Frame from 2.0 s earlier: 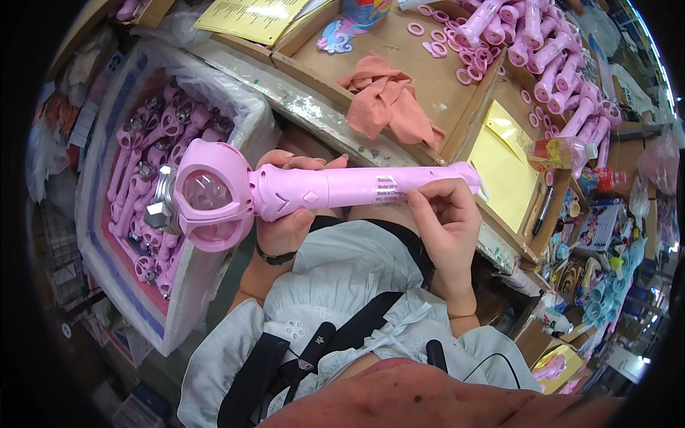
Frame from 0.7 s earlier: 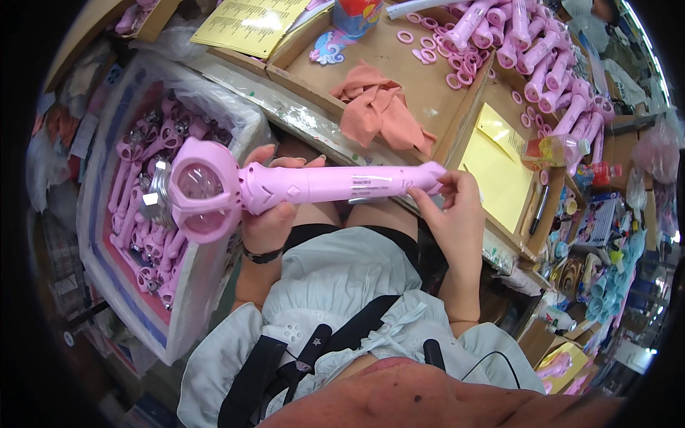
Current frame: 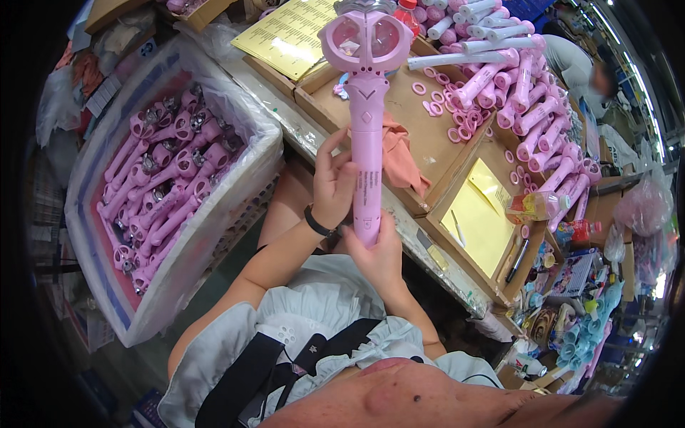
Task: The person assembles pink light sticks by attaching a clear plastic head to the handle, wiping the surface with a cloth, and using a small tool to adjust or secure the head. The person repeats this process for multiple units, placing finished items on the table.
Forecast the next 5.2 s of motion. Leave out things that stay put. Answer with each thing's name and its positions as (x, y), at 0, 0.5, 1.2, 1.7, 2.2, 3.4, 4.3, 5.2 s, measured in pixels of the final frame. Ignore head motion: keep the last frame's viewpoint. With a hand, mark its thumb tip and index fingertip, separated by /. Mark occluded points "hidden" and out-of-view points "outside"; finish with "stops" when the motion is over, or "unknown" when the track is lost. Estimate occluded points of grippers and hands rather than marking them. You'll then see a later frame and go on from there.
pink light stick with silver crown: (366, 120) (367, 124) (362, 145) (364, 166) (361, 161) (580, 186) hidden hidden
clear bottle with yellow label: (537, 205) (537, 205) (537, 205) (537, 205) (537, 205) (537, 205) (497, 169) (504, 156)
left hand: (353, 161)/(345, 127) (364, 182)/(386, 170) (371, 157)/(374, 150) (379, 182)/(372, 150) (317, 107)/(374, 116) (312, 210)/(316, 207) (284, 252)/(285, 242) (151, 178)/(144, 175)
right hand: (344, 230)/(368, 207) (347, 236)/(367, 213) (340, 257)/(357, 229) (339, 262)/(342, 242) (348, 263)/(355, 241) (562, 187)/(579, 190) (497, 157)/(519, 154) (409, 185)/(423, 169)

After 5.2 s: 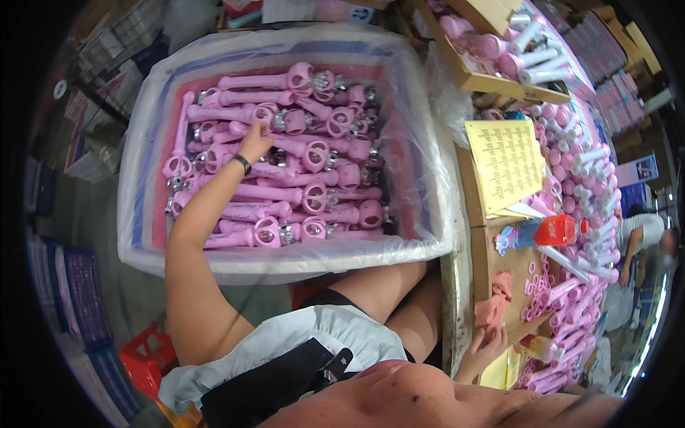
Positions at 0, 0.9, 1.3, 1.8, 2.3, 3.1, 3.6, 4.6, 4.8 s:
pink light stick with silver crown: (241, 113) (262, 93) (324, 219) (433, 281) (432, 294) (461, 320) (445, 318) (457, 280) (462, 276)
salmon-orange cloth: (495, 303) (495, 303) (495, 303) (495, 303) (486, 295) (489, 319) (470, 316) (415, 352) (415, 345)
left hand: (272, 136)/(267, 126) (249, 103)/(251, 87) (145, 261)/(115, 183) (415, 237)/(460, 223) (437, 256)/(457, 257) (473, 303)/(478, 276) (471, 300)/(459, 246) (449, 247)/(480, 260) (458, 256)/(480, 279)
right hand: (483, 333)/(499, 329) (449, 316)/(466, 312) (420, 311)/(461, 297) (389, 338)/(408, 325) (506, 290)/(510, 285) (459, 313)/(478, 286) (425, 319)/(442, 304) (414, 364)/(417, 344) (408, 355)/(423, 333)

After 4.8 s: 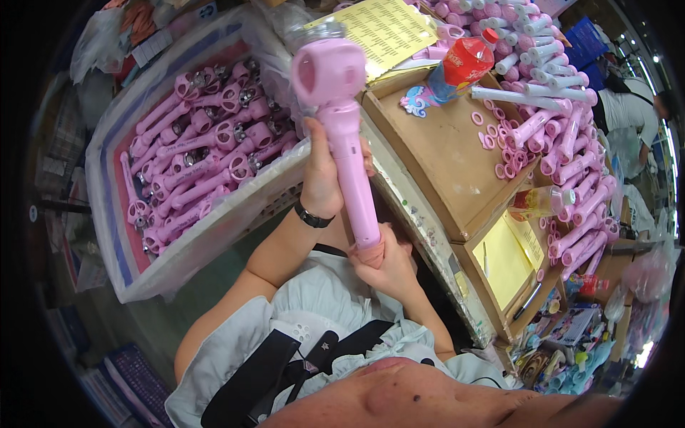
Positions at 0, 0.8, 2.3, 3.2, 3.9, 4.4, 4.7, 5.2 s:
pink light stick with silver crown: (346, 144) (350, 148) (355, 147) (392, 223) (405, 221) (395, 211) (406, 226) (403, 225)
salmon-orange cloth: (369, 253) (361, 257) (359, 268) (443, 206) (474, 217) (454, 217) (464, 216) (470, 225)
left hand: (305, 120)/(364, 136) (307, 122)/(364, 131) (348, 120)/(354, 112) (406, 214)/(413, 215) (411, 221)/(420, 211) (408, 198)/(415, 200) (403, 218)/(427, 233) (419, 232)/(411, 170)
right hand: (354, 264)/(363, 233) (357, 268)/(365, 240) (381, 256)/(355, 241) (421, 197)/(430, 178) (491, 195)/(473, 187) (483, 224)/(469, 205) (474, 198)/(456, 190) (485, 198)/(467, 192)

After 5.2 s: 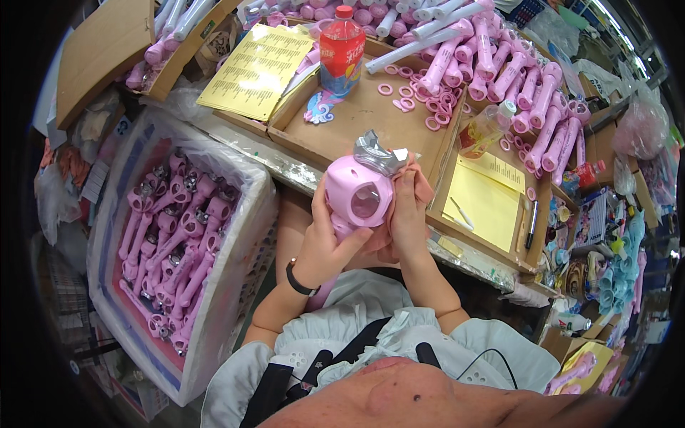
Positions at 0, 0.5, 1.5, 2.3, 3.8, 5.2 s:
pink light stick with silver crown: (345, 230) (335, 223) (343, 229) (342, 229) (337, 226) (281, 212)
salmon-orange cloth: (413, 195) (399, 204) (411, 193) (414, 191) (409, 186) (359, 188)
left hand: (364, 229)/(328, 178) (309, 190)/(356, 195) (324, 191)/(368, 206) (343, 206)/(348, 180) (359, 229)/(319, 174) (257, 185)/(273, 176)
right hand: (407, 164)/(389, 168) (357, 210)/(355, 212) (386, 186)/(380, 179) (438, 185)/(418, 166) (422, 166)/(407, 157) (402, 153)/(396, 153)

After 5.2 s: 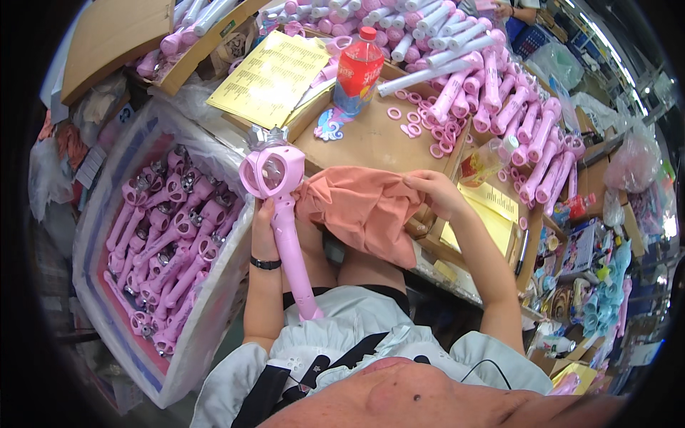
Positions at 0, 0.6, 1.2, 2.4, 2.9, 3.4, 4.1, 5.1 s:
pink light stick with silver crown: (285, 225) (285, 218) (293, 213) (316, 217) (353, 226) (353, 227) (349, 230) (345, 241)
salmon-orange cloth: (364, 209) (392, 162) (378, 116) (391, 106) (382, 180) (389, 182) stops
left hand: (264, 196)/(280, 188) (273, 199)/(283, 179) (287, 196)/(290, 177) (339, 214)/(301, 173) (375, 235)/(346, 186) (373, 237)/(342, 187) (372, 238)/(340, 187) (349, 225)/(363, 223)
right hand: (408, 178)/(401, 177) (424, 54)/(417, 53) (392, 38)/(391, 33) (416, 50)/(415, 42) (367, 221)/(378, 193) (367, 228)/(374, 199) (365, 228)/(374, 196) (374, 237)/(385, 197)

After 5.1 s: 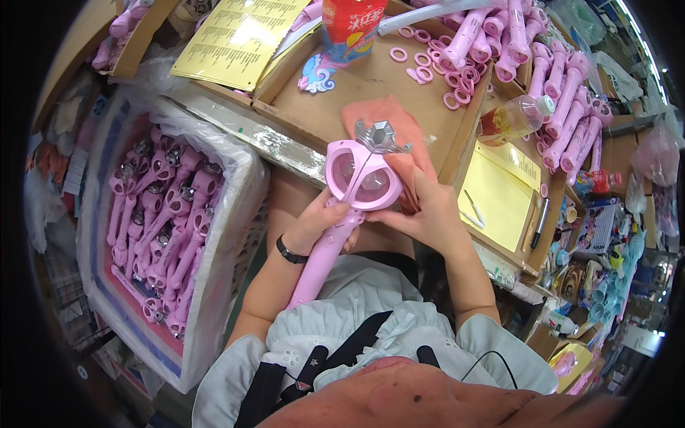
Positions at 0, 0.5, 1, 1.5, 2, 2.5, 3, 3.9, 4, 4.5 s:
pink light stick with silver crown: (340, 223) (334, 223) (320, 220) (324, 224) (304, 216) (314, 216) (299, 206) (307, 214) (303, 209) (317, 172)
salmon-orange cloth: (398, 144) (395, 145) (396, 144) (401, 141) (398, 154) (398, 141) (399, 132) (397, 156) (379, 153) (387, 155)
left hand: (343, 206)/(363, 194) (331, 198)/(362, 189) (317, 160)/(361, 180) (322, 161)/(367, 177) (303, 161)/(357, 185) (302, 175)/(356, 193) (277, 191)/(321, 176) (323, 219)/(294, 159) (326, 207)/(277, 155) (322, 191)/(320, 157)
right hand: (376, 217)/(388, 167) (367, 204)/(372, 179) (366, 188)/(367, 159) (381, 189)/(369, 164) (349, 197)/(348, 183) (360, 190)/(365, 171) (419, 115)/(424, 109) (357, 196)/(366, 158) (385, 158)/(395, 129) (332, 259)/(344, 223)

